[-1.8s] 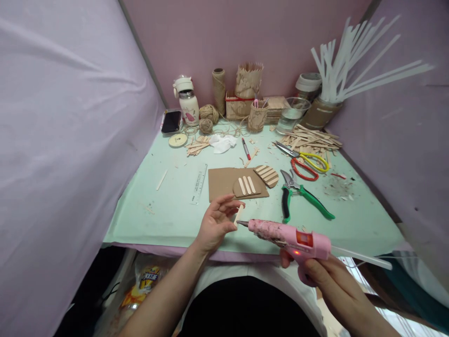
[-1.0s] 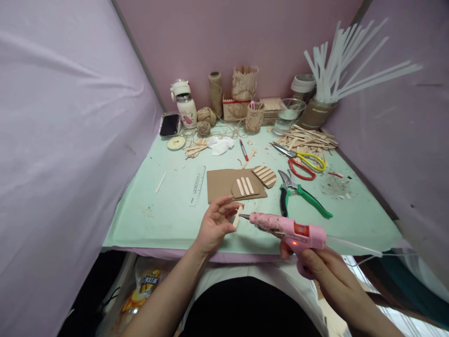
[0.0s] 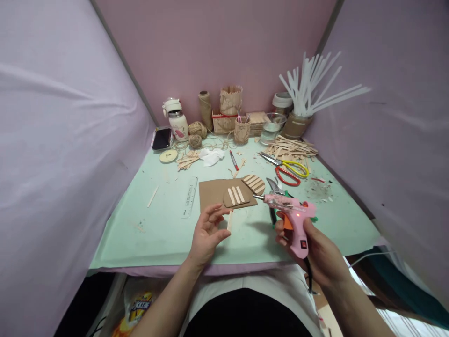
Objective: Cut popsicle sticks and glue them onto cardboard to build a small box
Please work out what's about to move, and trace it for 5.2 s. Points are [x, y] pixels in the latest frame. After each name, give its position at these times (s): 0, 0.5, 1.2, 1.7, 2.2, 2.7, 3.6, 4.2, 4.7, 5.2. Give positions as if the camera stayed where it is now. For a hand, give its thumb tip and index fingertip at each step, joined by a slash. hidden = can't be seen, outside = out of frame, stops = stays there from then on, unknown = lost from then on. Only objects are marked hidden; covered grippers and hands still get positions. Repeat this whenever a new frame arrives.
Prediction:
pink hot glue gun: [295, 212] [304, 211] [329, 196] [326, 204] stops
short cut popsicle stick: [230, 221] [225, 198] hidden hidden hidden hidden hidden hidden hidden hidden
left hand: [229, 229]/[219, 206] [225, 203]/[225, 184] [231, 200]/[232, 189] [230, 201]/[232, 189] [231, 200]/[232, 189] [232, 201]/[233, 189] [232, 202]/[233, 189] [230, 207]/[226, 187] stops
right hand: [301, 214]/[281, 216] [310, 215]/[290, 213] [325, 204]/[327, 194] [284, 201]/[284, 179] [241, 203]/[233, 180] [240, 202]/[233, 179] [239, 201]/[232, 181] [232, 205]/[223, 186] stops

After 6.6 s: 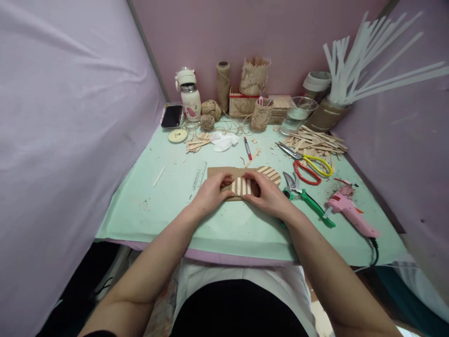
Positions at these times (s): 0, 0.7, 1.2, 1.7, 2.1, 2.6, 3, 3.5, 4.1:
left hand: [233, 193]/[233, 176] [235, 193]/[233, 177] [233, 197]/[231, 174] [233, 195]/[233, 174] [234, 194]/[233, 175] [234, 195]/[233, 175] [237, 182]/[238, 182] [236, 186]/[236, 188] [236, 183]/[235, 186]
right hand: [245, 195]/[242, 176] [246, 194]/[243, 176] [246, 195]/[243, 176] [246, 195]/[242, 176] [245, 194]/[242, 177] [245, 194]/[242, 176] [245, 192]/[240, 175] [246, 188]/[246, 171] [247, 186]/[245, 176]

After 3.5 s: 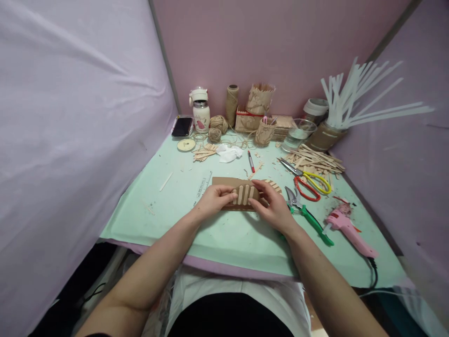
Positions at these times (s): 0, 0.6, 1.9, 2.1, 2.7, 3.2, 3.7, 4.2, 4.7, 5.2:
left hand: [240, 196]/[240, 198] [241, 193]/[240, 196] [244, 201]/[240, 198] [243, 202]/[240, 199] [243, 199]/[239, 198] [243, 202]/[239, 196] [237, 201]/[236, 185] [234, 199]/[230, 185] [245, 183]/[244, 176] [258, 170]/[259, 167]
right hand: [250, 199]/[251, 182] [251, 197]/[249, 187] [252, 196]/[251, 186] [252, 196]/[251, 187] [251, 197]/[250, 188] [253, 196]/[252, 188] [248, 204]/[248, 182] [259, 197]/[257, 184] [331, 225]/[328, 219] [282, 219]/[282, 209]

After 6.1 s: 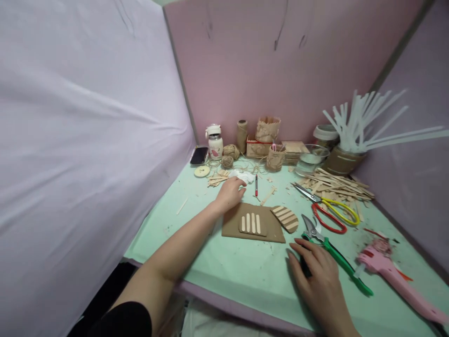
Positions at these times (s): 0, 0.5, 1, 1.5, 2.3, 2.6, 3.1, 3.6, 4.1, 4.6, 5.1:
green-handled pruning shears: [317, 240] [317, 240] [314, 240] [316, 237] [346, 243] [357, 251] [321, 251] [302, 256] [283, 268] stops
flat popsicle stick: hidden hidden [197, 186] [195, 172] [241, 201] [252, 206] [256, 213] [268, 227] [265, 236] [267, 237] [269, 239]
left hand: [244, 188]/[246, 186] [192, 185]/[191, 188] [197, 190]/[196, 189] [195, 177]/[195, 176] [247, 206]/[244, 198] [262, 211]/[254, 205] [262, 214]/[256, 210] [273, 239]/[270, 228] [275, 246]/[272, 238] [275, 250]/[276, 240] [277, 251]/[276, 242]
right hand: [291, 255]/[290, 247] [290, 254]/[290, 247] [292, 252]/[311, 232] [303, 249]/[325, 232] [338, 267]/[323, 240] [320, 266]/[326, 234] [308, 271]/[310, 235] [306, 291]/[292, 246] [284, 292]/[281, 253] [286, 295]/[283, 259] [286, 295]/[283, 264]

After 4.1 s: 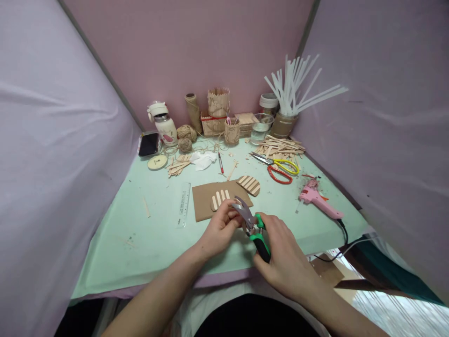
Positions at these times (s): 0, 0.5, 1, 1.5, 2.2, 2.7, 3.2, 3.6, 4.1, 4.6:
green-handled pruning shears: [255, 229] [257, 231] [257, 231] [259, 232] [264, 232] [265, 234] [266, 236] [273, 239] [315, 281] [318, 279]
flat popsicle stick: [235, 210] [237, 210] [238, 211] [240, 212] [243, 211] [244, 213] [245, 215] [251, 220] [294, 256] [288, 250]
left hand: [246, 215]/[242, 208] [246, 217]/[246, 209] [248, 218]/[246, 210] [250, 220]/[248, 211] [249, 217]/[251, 213] [249, 218]/[251, 214] [249, 220]/[250, 215] [257, 227]/[256, 219] [298, 259]/[300, 267] [292, 253]/[294, 258]
right hand: [259, 248]/[252, 218] [261, 249]/[254, 222] [261, 250]/[254, 226] [262, 248]/[255, 230] [271, 253]/[261, 236] [271, 255]/[260, 239] [271, 256]/[262, 241] [279, 262]/[273, 247] [324, 327]/[310, 300] [338, 326]/[318, 305]

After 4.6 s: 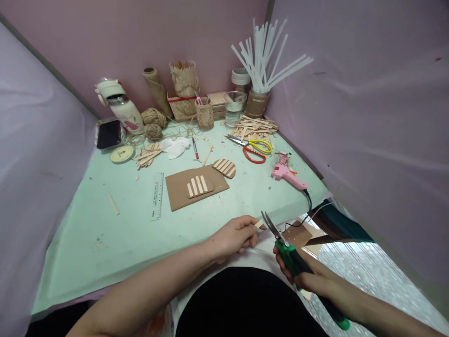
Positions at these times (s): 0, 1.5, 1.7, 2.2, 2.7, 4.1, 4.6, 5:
green-handled pruning shears: [282, 245] [267, 238] [267, 239] [270, 242] [276, 247] [275, 248] [279, 259] [281, 240]
flat popsicle stick: [258, 225] [247, 220] [248, 221] [251, 223] [255, 228] [245, 228] [247, 237] [255, 231]
left hand: [261, 227]/[264, 230] [249, 221]/[251, 226] [251, 222]/[252, 229] [253, 225]/[257, 230] [258, 230]/[261, 237] [249, 234]/[252, 246] [256, 244]/[252, 259] [262, 230]/[262, 240]
right hand: [296, 279]/[283, 266] [277, 267]/[255, 233] [280, 273]/[258, 243] [284, 276]/[262, 248] [291, 282]/[280, 268] [294, 276]/[267, 251] [297, 295]/[275, 269] [295, 275]/[272, 244]

